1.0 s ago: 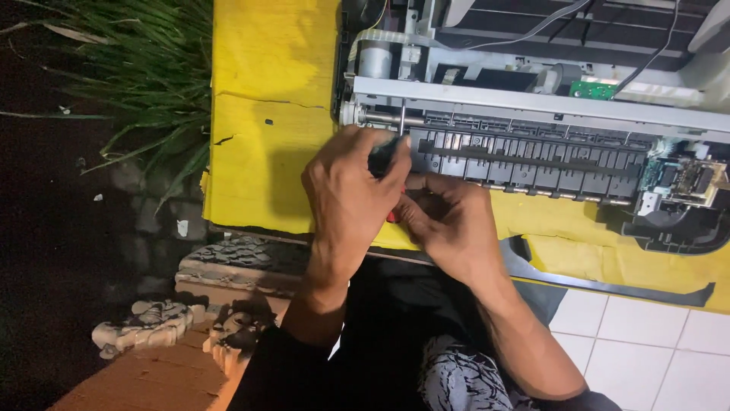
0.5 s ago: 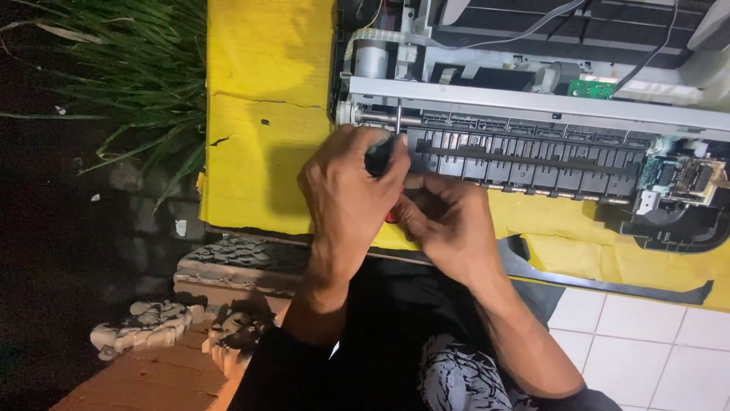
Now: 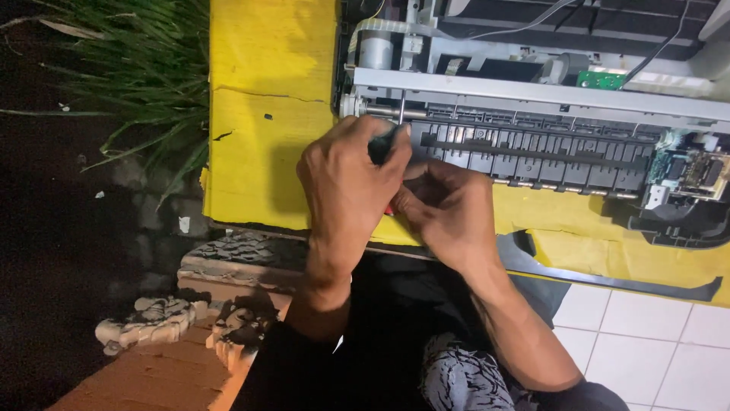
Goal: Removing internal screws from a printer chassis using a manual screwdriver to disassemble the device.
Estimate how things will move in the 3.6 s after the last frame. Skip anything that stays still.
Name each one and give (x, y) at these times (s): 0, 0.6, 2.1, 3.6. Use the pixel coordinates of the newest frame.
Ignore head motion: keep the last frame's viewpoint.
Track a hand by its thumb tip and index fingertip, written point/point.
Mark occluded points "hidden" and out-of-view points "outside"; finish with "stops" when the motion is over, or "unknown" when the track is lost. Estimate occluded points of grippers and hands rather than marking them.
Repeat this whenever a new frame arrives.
red and black handled screwdriver: (396, 155) (401, 150) (399, 167) (391, 170)
left hand: (403, 130)/(389, 136) (409, 128)/(398, 135) (355, 157)/(321, 110) (390, 209)/(371, 195)
right hand: (386, 192)/(391, 192) (394, 191)/(403, 195) (398, 193)/(387, 212) (374, 206)/(387, 209)

